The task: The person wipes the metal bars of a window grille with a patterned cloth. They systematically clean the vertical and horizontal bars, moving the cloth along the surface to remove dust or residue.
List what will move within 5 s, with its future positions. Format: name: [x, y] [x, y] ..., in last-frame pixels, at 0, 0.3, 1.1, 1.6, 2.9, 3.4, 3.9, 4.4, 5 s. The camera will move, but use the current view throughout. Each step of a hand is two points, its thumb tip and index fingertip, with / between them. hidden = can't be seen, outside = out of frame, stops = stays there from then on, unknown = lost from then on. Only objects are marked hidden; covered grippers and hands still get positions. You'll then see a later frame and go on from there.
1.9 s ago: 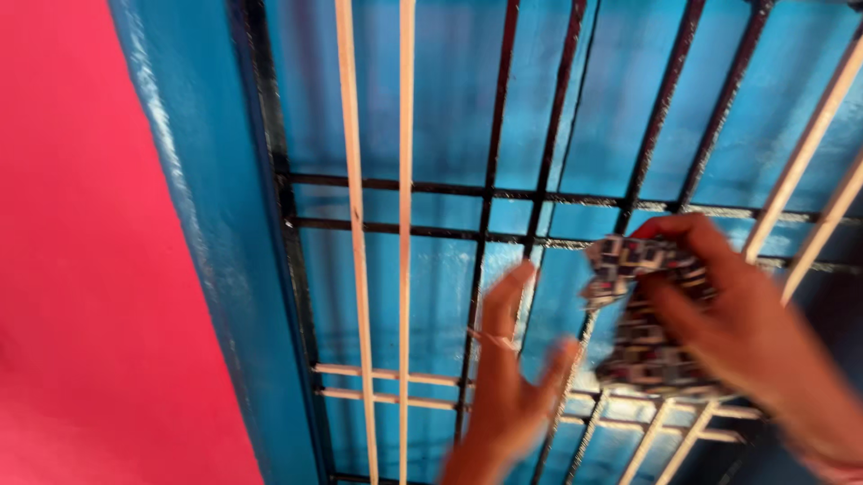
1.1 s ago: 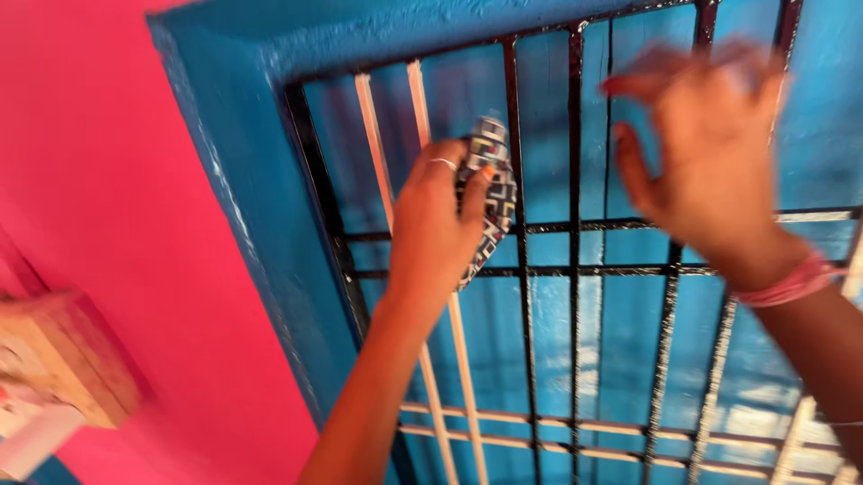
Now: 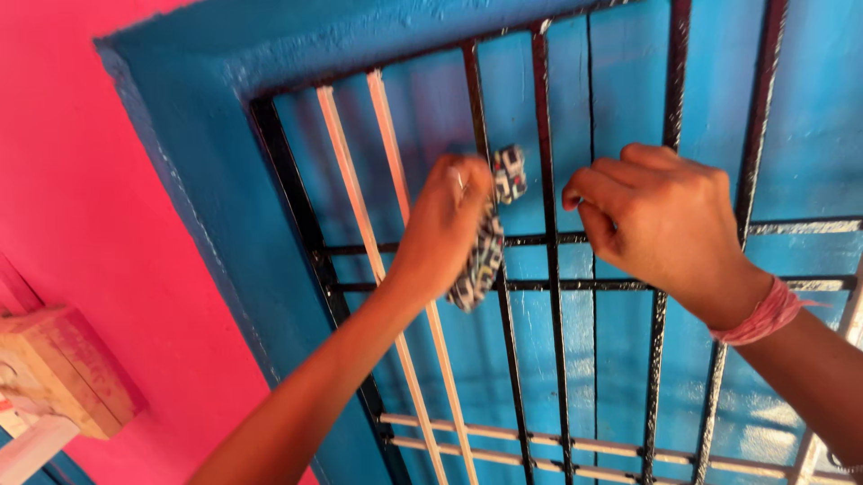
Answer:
black-and-white patterned cloth: [483, 236] [474, 240] [480, 229] [514, 182] [519, 307] [516, 309] [529, 313] [534, 318] [486, 262]
left hand: [492, 175]/[485, 200] [515, 262]/[501, 220] [484, 286]/[458, 242] [500, 193]/[482, 179] [534, 227]/[536, 214] [517, 252]/[532, 217] [532, 218]/[539, 207] [538, 230]/[540, 199] [504, 291]/[536, 260]
right hand: [592, 188]/[582, 202] [591, 195]/[585, 203] [596, 195]/[588, 209] [596, 192]/[589, 208] [594, 202]/[598, 209] [591, 199]/[594, 205] [631, 224]/[668, 209] [632, 211]/[668, 221] [625, 215]/[662, 223]

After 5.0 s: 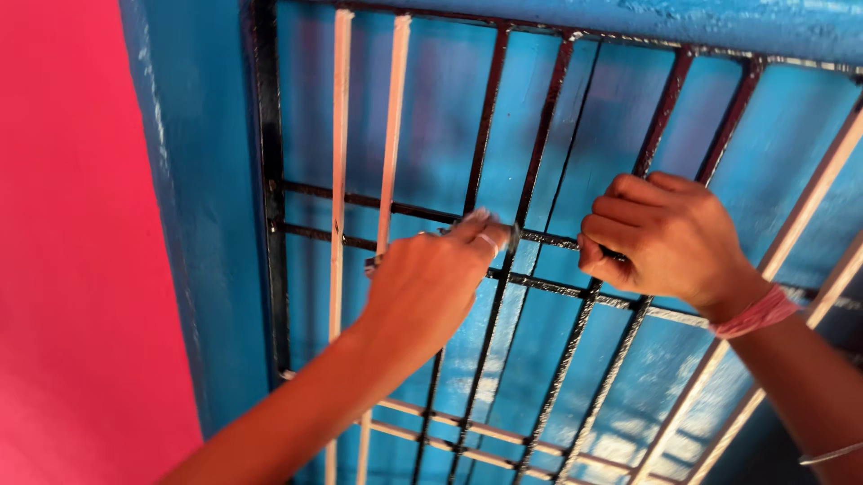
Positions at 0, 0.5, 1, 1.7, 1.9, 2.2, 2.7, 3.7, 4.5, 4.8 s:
black-and-white patterned cloth: [450, 237] [418, 195] [407, 277] [413, 266] [399, 292] [420, 320] [413, 328] [487, 338] [507, 276] [514, 398]
left hand: [460, 269]/[497, 248] [399, 212]/[419, 199] [424, 227]/[444, 213] [408, 253]/[441, 229] [401, 264]/[427, 240] [448, 248]/[458, 234] [446, 265]/[464, 254] [494, 273]/[498, 252] [534, 293]/[553, 268] [521, 341]/[547, 318]

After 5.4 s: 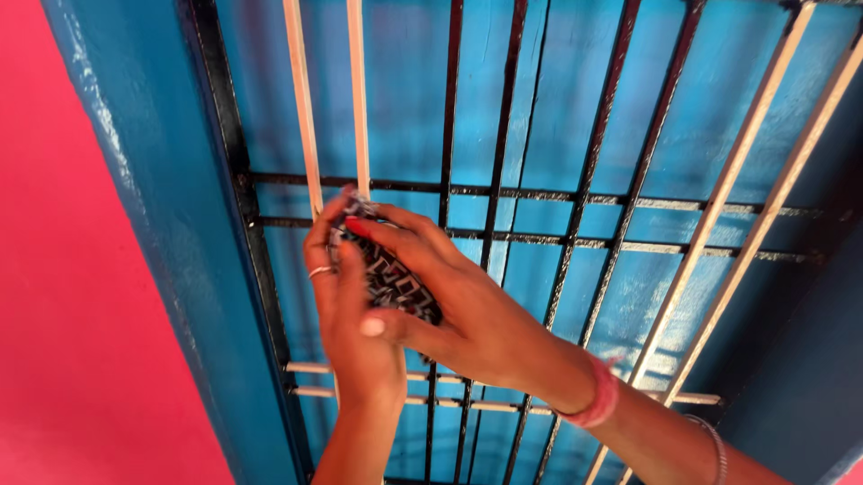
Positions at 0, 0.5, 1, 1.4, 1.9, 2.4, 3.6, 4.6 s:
black-and-white patterned cloth: [388, 280] [386, 280] [389, 170] [386, 206] [494, 210] [494, 214] [492, 211] [326, 141]
left hand: [333, 253]/[340, 206] [315, 264]/[359, 220] [356, 225]/[290, 112] [336, 272]/[316, 180] [333, 274]/[308, 191] [319, 270]/[307, 184] [322, 262]/[307, 178] [314, 266]/[297, 152]
right hand: [371, 326]/[362, 226] [403, 314]/[355, 260] [400, 192]/[379, 138] [407, 234]/[396, 188] [416, 209]/[397, 186] [422, 210]/[414, 193] [414, 206]/[411, 188] [366, 159]/[352, 118]

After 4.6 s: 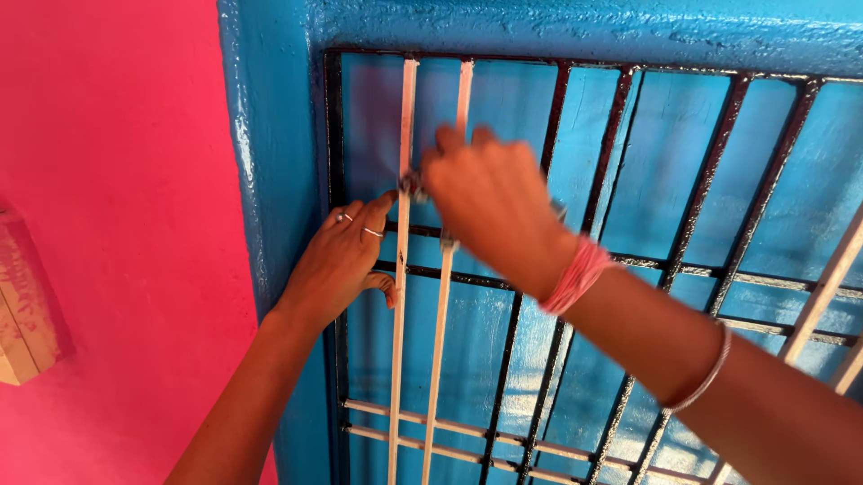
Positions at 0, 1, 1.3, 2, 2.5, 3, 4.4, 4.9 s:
black-and-white patterned cloth: [421, 191] [523, 317] [530, 207] [493, 266] [467, 256] [463, 251] [438, 282] [444, 294]
left hand: [388, 305]/[388, 198] [389, 308]/[394, 193] [387, 303]/[398, 211] [395, 305]/[394, 222] stops
right hand: [455, 210]/[447, 173] [521, 294]/[459, 253] [518, 217]/[527, 157] [508, 340]/[468, 232] [483, 292]/[471, 224] [477, 278]/[469, 225] [475, 288]/[464, 267] [488, 300]/[468, 272]

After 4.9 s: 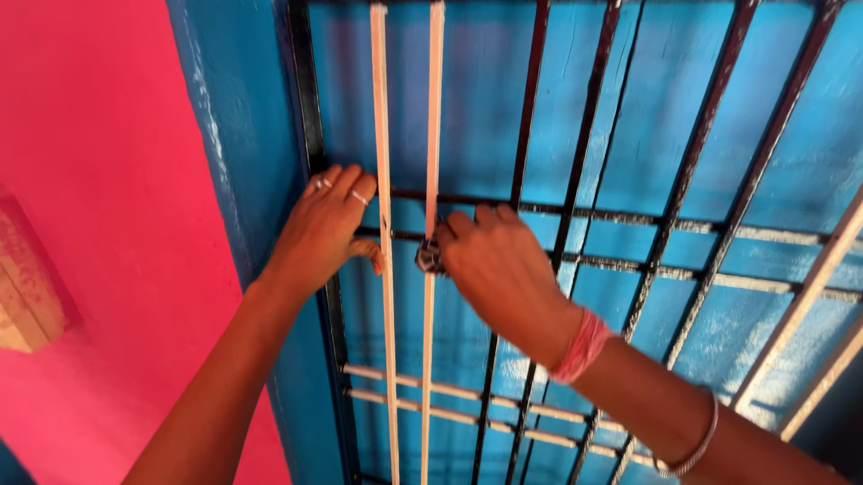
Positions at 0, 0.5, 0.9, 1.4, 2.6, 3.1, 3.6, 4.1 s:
black-and-white patterned cloth: [431, 257] [469, 285] [379, 230] [397, 263] [387, 257] [408, 157] [400, 211] [382, 337]
left hand: [376, 270]/[375, 182] [379, 269]/[379, 186] [374, 268]/[377, 183] [376, 265]/[376, 189] [377, 253]/[379, 182] [378, 265]/[376, 186] [379, 265]/[380, 178] [390, 322]/[343, 265]
right hand: [477, 263]/[457, 235] [514, 271]/[492, 247] [419, 221]/[411, 209] [442, 286]/[422, 237] [415, 276]/[419, 247] [385, 197]/[414, 125] [425, 224]/[424, 207] [346, 269]/[359, 278]

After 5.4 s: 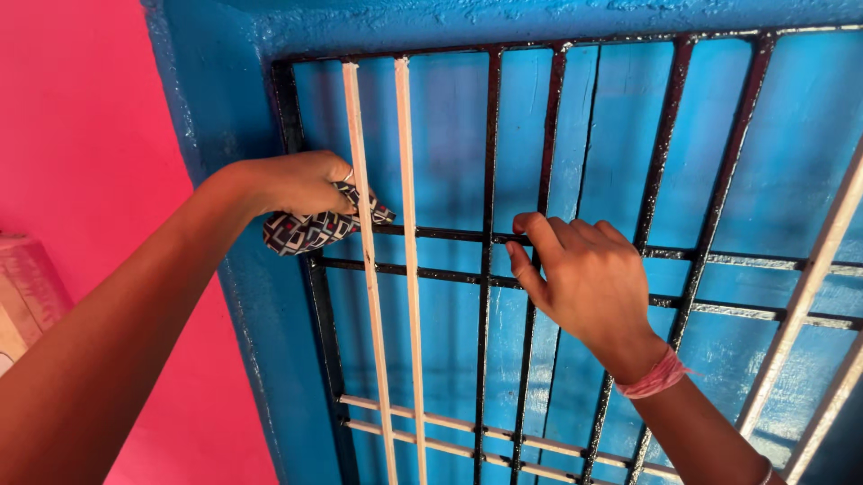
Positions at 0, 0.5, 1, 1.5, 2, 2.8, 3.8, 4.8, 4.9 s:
black-and-white patterned cloth: [318, 224] [314, 251] [320, 209] [321, 271] [310, 280] [320, 287] [330, 283] [313, 307] [289, 327]
left hand: [348, 212]/[357, 205] [344, 227]/[352, 204] [304, 237]/[327, 215] [346, 230]/[353, 220] [322, 237]/[340, 215] [326, 247]/[341, 219] [344, 253]/[348, 248] [324, 272]/[350, 253] [293, 287]/[327, 262]
right hand: [510, 241]/[526, 229] [509, 240]/[523, 239] [509, 237]/[522, 240] [503, 240]/[532, 248] [500, 240]/[526, 244] stops

